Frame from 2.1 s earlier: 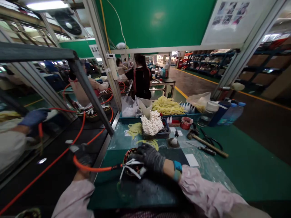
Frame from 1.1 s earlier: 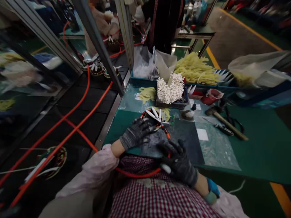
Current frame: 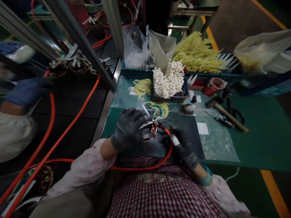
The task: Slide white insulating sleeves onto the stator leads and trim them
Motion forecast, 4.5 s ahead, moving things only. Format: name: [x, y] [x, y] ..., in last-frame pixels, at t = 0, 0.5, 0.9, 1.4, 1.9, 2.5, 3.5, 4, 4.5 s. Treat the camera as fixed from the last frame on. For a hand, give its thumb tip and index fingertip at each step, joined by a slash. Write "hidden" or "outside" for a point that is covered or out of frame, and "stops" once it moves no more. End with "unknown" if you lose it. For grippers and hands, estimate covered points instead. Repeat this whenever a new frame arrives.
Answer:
copper-wound stator with white sleeves and orange cable: [146, 130] [143, 126] [143, 126] [142, 125] [141, 126] [142, 128] [143, 125] [141, 128] [142, 128]
curved yellow insulating strip: hidden hidden hidden hidden hidden hidden [164, 119] [161, 128] hidden
left hand: [151, 132]/[150, 120] [162, 129]/[167, 129] [163, 130]/[167, 131] [164, 128]/[165, 127] [153, 134]/[152, 132] [143, 103]/[142, 101] [149, 134]/[158, 127] unknown
right hand: [171, 136]/[170, 128] [169, 134]/[171, 120] [174, 133]/[176, 131] [171, 131]/[175, 128] [157, 132]/[155, 129] [152, 133]/[149, 131] [162, 119]/[157, 118] [161, 126]/[156, 127] [137, 136]/[136, 134]

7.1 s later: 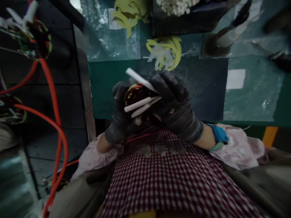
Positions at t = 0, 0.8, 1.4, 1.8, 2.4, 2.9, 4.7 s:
copper-wound stator with white sleeves and orange cable: [139, 103] [144, 99] [155, 95] [160, 92] [158, 90] [141, 82] [139, 84]
right hand: [148, 105]/[142, 83] [149, 112]/[144, 82] [164, 103]/[157, 87] [165, 106]/[157, 93] [160, 102]/[157, 76] [146, 83]/[140, 84] [150, 98]/[150, 93]

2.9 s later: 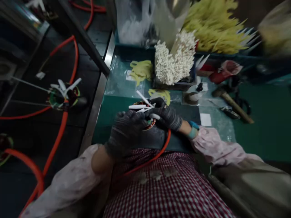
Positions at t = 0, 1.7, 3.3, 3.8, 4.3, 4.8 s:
copper-wound stator with white sleeves and orange cable: [145, 115] [143, 116] [144, 116] [145, 117] [144, 121] [142, 116]
left hand: [143, 124]/[149, 120] [148, 129]/[149, 125] [149, 128]/[150, 125] [149, 130]/[150, 124] [140, 129]/[141, 129] [146, 127]/[143, 121]
right hand: [148, 116]/[142, 115] [152, 128]/[150, 123] [153, 135]/[148, 138] [152, 89]/[149, 87] [140, 111]/[141, 102] [153, 104]/[145, 101]

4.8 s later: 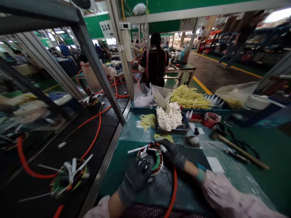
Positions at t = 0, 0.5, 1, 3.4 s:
right hand: [159, 146]/[152, 144] [163, 127]/[162, 123] [163, 125]/[160, 123] [148, 159]/[150, 163]

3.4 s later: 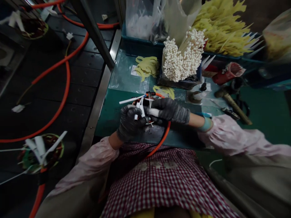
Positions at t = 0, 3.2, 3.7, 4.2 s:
copper-wound stator with white sleeves and orange cable: [145, 111] [146, 127] [161, 118] [166, 111]
thin white cable tie: [150, 107] [159, 130] [170, 119] [175, 107]
left hand: [146, 125]/[144, 119] [140, 134]/[141, 121] [172, 117]/[174, 106] [185, 98]/[170, 100]
right hand: [145, 112]/[146, 115] [149, 139]/[149, 132] [166, 129]/[166, 123] [172, 118]/[172, 114]

